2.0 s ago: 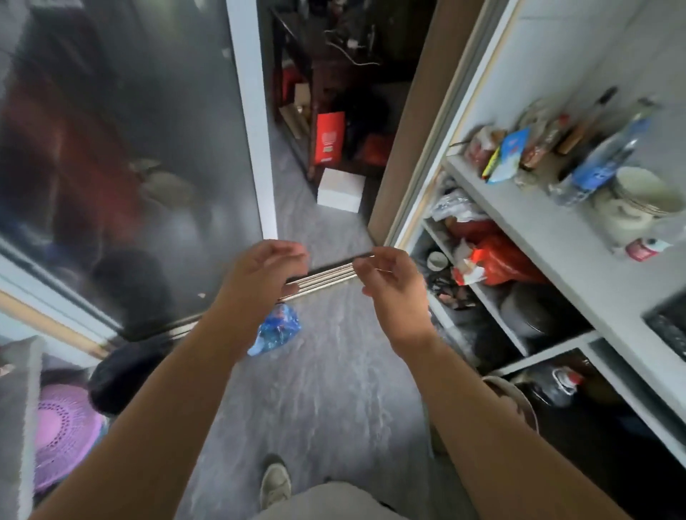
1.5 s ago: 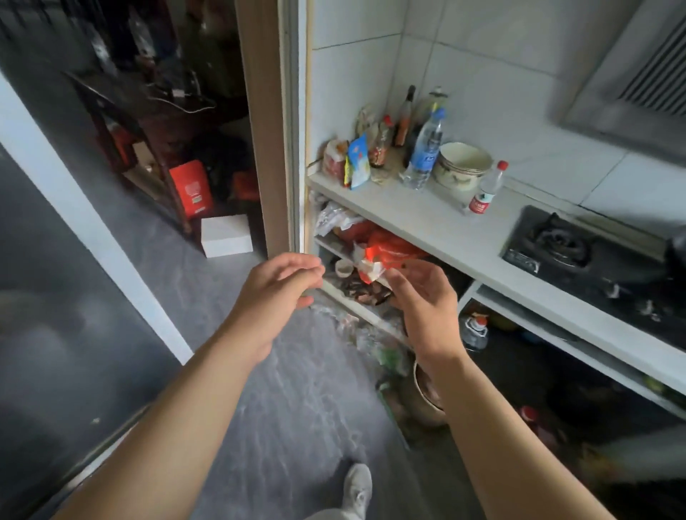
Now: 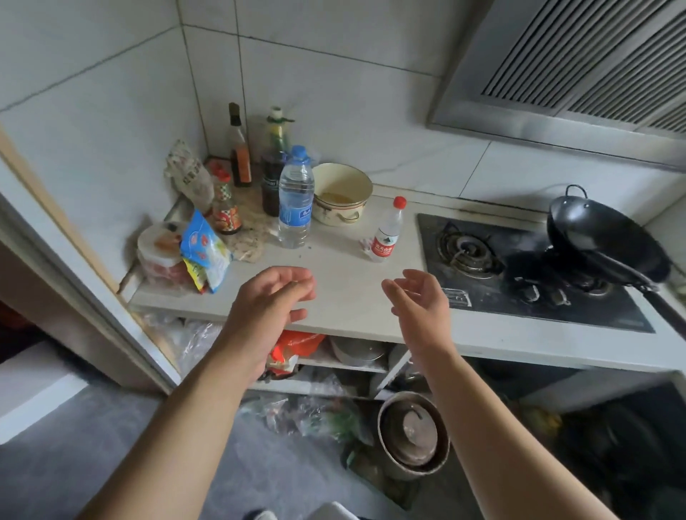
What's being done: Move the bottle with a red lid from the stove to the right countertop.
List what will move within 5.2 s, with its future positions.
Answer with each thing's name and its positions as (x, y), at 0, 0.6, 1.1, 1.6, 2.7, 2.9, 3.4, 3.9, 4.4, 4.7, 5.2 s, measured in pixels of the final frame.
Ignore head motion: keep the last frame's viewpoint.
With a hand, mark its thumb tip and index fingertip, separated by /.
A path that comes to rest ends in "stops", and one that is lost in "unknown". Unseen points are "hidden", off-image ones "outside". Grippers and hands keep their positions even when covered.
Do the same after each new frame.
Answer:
small water bottle with red cap: (388, 231) (388, 231) (388, 231) (386, 230) (451, 316) (513, 379) outside outside hidden hidden hidden
left hand: (305, 281)/(309, 277) (339, 227)/(341, 227) (342, 217)/(346, 212) (334, 215)/(336, 212) (397, 274)/(402, 274) (463, 316)/(467, 315) outside outside unknown
right hand: (385, 279)/(402, 271) (395, 226)/(414, 226) (382, 213)/(403, 208) (381, 219)/(396, 211) (444, 293)/(472, 291) (513, 354)/(553, 358) outside outside unknown

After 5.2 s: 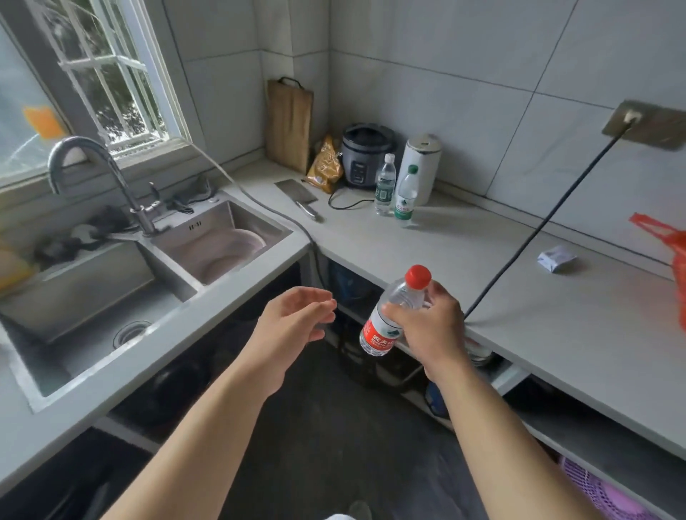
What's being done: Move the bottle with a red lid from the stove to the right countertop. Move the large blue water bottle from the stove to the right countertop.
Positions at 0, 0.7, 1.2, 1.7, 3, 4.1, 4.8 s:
small water bottle with red cap: (392, 313) (435, 259) (423, 209) (431, 192) (430, 206) stops
left hand: (331, 301)/(333, 297) (396, 233)/(397, 230) (383, 186)/(386, 186) (389, 181)/(391, 181) (388, 181)/(389, 180) (392, 177)/(396, 176) (398, 213)/(396, 211)
right hand: (385, 304)/(399, 293) (428, 245)/(440, 238) (416, 198)/(427, 193) (424, 180)/(435, 174) (421, 197)/(435, 190) (434, 177)/(445, 168) (422, 203)/(423, 196)

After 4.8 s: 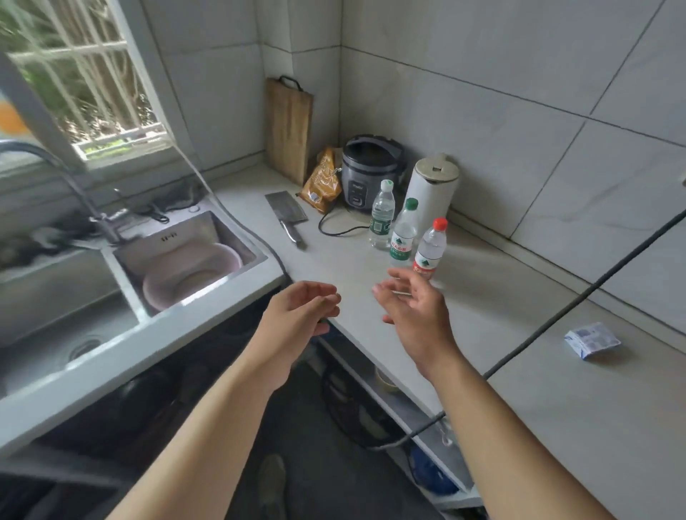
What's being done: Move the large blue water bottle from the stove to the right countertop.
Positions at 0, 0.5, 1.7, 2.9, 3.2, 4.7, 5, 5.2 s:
left hand: (335, 295)/(337, 289) (24, 473)/(36, 452) unknown
right hand: (375, 284)/(385, 268) (85, 411)/(100, 382) unknown

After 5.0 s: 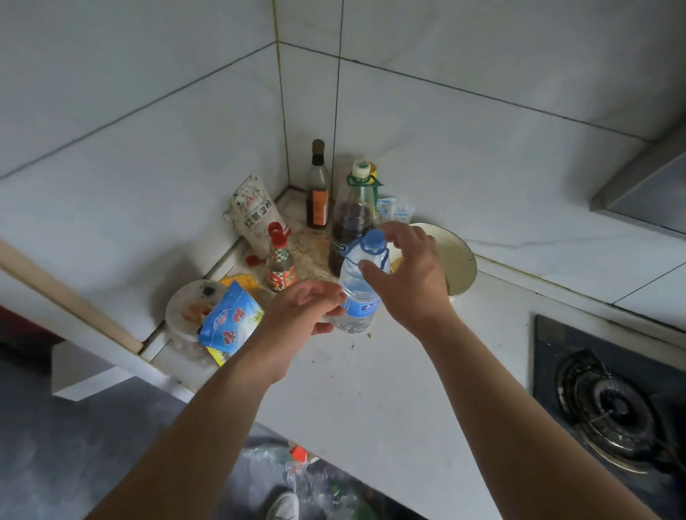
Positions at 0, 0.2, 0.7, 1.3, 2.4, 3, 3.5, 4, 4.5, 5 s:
large blue water bottle: (362, 282) (362, 282) (358, 288) (358, 313) outside hidden hidden hidden hidden hidden
left hand: (336, 297)/(341, 294) (321, 291)/(327, 285) (300, 281)/(307, 274) (301, 280)/(306, 273) outside unknown
right hand: (364, 265)/(382, 231) (338, 265)/(344, 228) (336, 279)/(340, 265) (397, 214)/(376, 235) outside unknown

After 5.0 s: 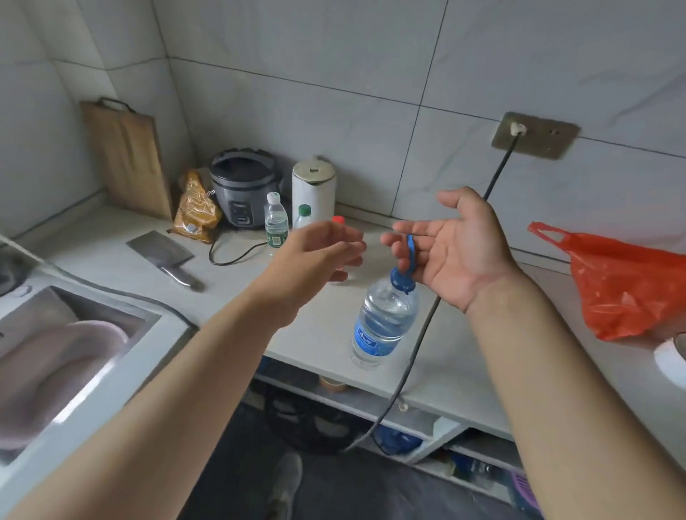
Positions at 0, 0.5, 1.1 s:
large blue water bottle: (384, 318) (352, 241) (346, 223)
left hand: (355, 248)/(361, 242) (346, 210)/(349, 206) (347, 204)/(351, 204)
right hand: (431, 199)/(391, 228) (397, 167)/(375, 190) (379, 164)/(367, 182)

